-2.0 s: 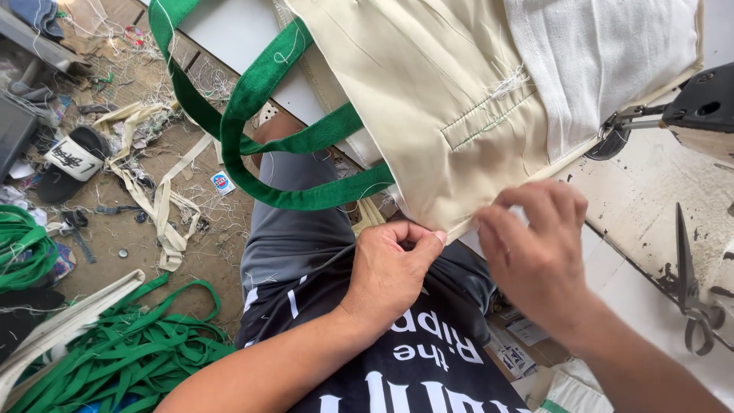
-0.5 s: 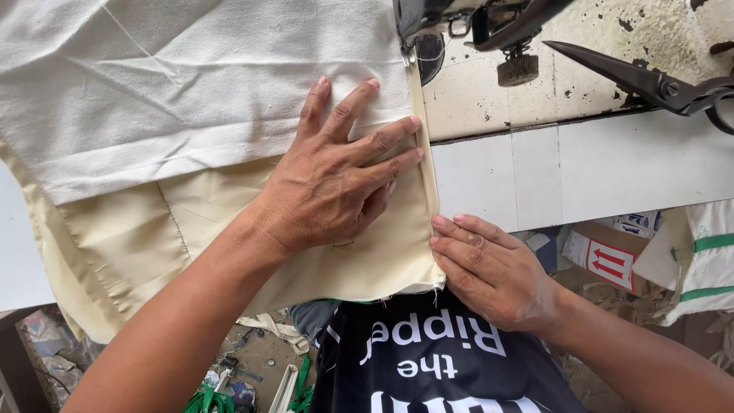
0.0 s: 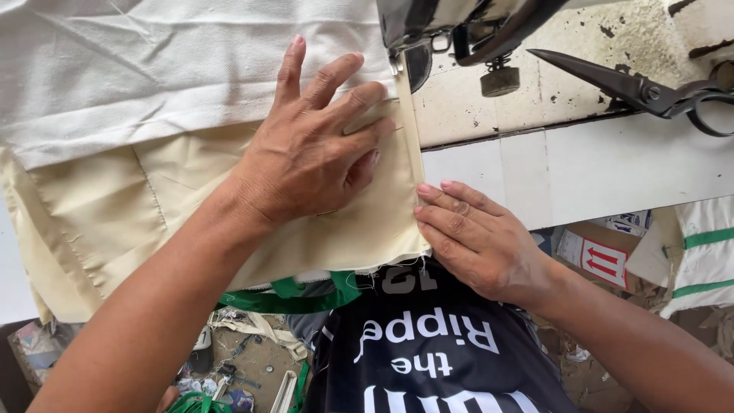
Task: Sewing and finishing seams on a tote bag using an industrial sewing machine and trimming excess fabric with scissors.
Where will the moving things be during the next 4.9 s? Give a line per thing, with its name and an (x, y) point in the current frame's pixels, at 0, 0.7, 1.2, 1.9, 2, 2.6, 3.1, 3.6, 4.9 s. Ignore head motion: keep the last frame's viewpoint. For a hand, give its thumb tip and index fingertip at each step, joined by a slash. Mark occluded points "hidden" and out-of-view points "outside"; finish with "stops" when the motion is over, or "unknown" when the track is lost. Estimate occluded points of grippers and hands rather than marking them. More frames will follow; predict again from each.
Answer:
cream tote bag with green handles, inside out: (201, 132) (189, 138) (190, 135) (182, 108) (188, 106) (199, 106) (193, 68) (187, 69) (176, 47)
left hand: (371, 145)/(388, 124) (373, 164)/(397, 145) (379, 202)/(404, 168) (371, 183)/(403, 167) (374, 193)/(403, 174) (366, 214)/(395, 191) (357, 173)/(402, 140) (376, 135)/(409, 138) (355, 129)/(393, 116)
right hand: (428, 235)/(417, 225) (426, 238)/(416, 233) (421, 238)/(411, 228) (412, 195)/(400, 193) (413, 199)/(403, 193) (415, 204)/(405, 196) (408, 148)/(395, 141) (420, 137)/(415, 132) (403, 154)/(398, 121)

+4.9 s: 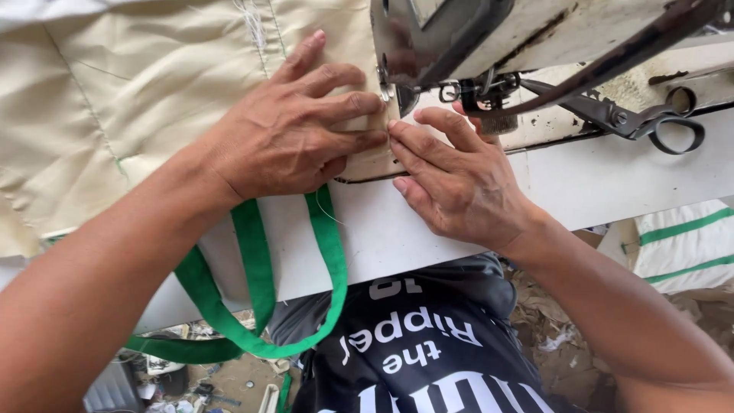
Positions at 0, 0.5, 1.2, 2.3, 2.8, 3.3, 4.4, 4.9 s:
cream tote bag with green handles, inside out: (161, 69) (136, 63) (120, 43) (89, 24) (84, 27) (2, 223) (70, 263) (172, 116)
large black scissors: (614, 116) (614, 116) (614, 116) (614, 116) (614, 116) (614, 116) (498, 118) (591, 120)
left hand: (347, 149)/(385, 136) (339, 122)/(383, 118) (339, 74)/(376, 86) (328, 69)/(404, 42) (345, 61)/(373, 19) (225, 91)/(201, 16) (32, 158)/(21, 64) unknown
right hand: (396, 173)/(390, 141) (389, 164)/(390, 118) (438, 228)/(426, 217) unknown

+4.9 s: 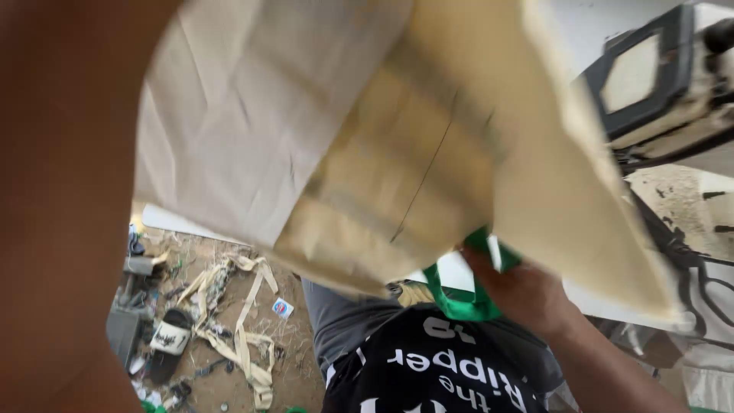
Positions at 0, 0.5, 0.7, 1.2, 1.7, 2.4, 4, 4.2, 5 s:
cream tote bag with green handles, inside out: (367, 138) (367, 100) (370, 109) (341, 126) (339, 131) (366, 134) hidden hidden hidden
right hand: (497, 286)/(480, 261) (399, 343)/(400, 306) (391, 271)/(411, 210) (472, 201)/(472, 190) (462, 154)/(462, 179) (436, 271)/(415, 259) (644, 399)/(656, 400) outside outside

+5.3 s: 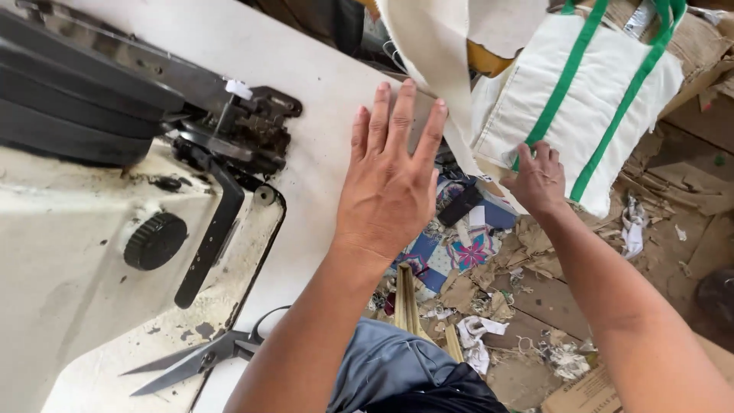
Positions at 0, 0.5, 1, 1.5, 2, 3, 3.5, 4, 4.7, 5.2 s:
large black scissors: (216, 350) (216, 350) (216, 350) (216, 350) (216, 350) (216, 350) (216, 350) (216, 350) (216, 350) (314, 311)
white tote bag with green straps: (585, 103) (579, 102) (587, 107) (596, 113) (558, 120) stops
small white fabric piece: hidden hidden hidden hidden hidden hidden hidden hidden (380, 406) outside
left hand: (435, 164)/(444, 103) (411, 162)/(440, 100) (418, 168)/(435, 109) (439, 178)/(443, 103) (444, 182)/(450, 113) (433, 178)/(439, 126) (435, 157)/(444, 138) outside/(522, 270) outside/(376, 403) outside
right hand: (506, 182)/(524, 151) (530, 157)/(529, 148) unknown

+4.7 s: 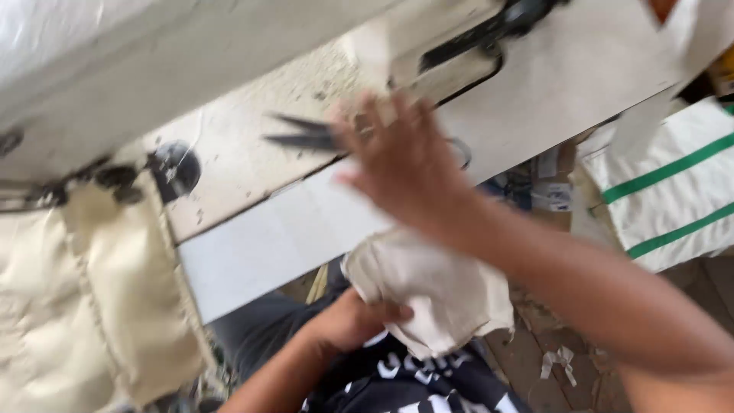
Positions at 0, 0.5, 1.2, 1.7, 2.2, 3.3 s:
large black scissors: (333, 138) (486, 154) (558, 208) (607, 190) (590, 267) (392, 343)
small white fabric piece: (430, 289) (417, 271) (425, 215) (510, 135) (537, 192) (349, 244)
left hand: (408, 311)/(422, 288) (356, 253)/(375, 237) (385, 222)/(398, 180) (441, 260)/(431, 195) (399, 282)/(389, 279) (319, 330)/(354, 258)
right hand: (342, 185)/(338, 132) (492, 180)/(472, 138) (493, 232)/(522, 220) (564, 173)/(611, 161) (686, 191)/(684, 208) (392, 340)/(405, 368)

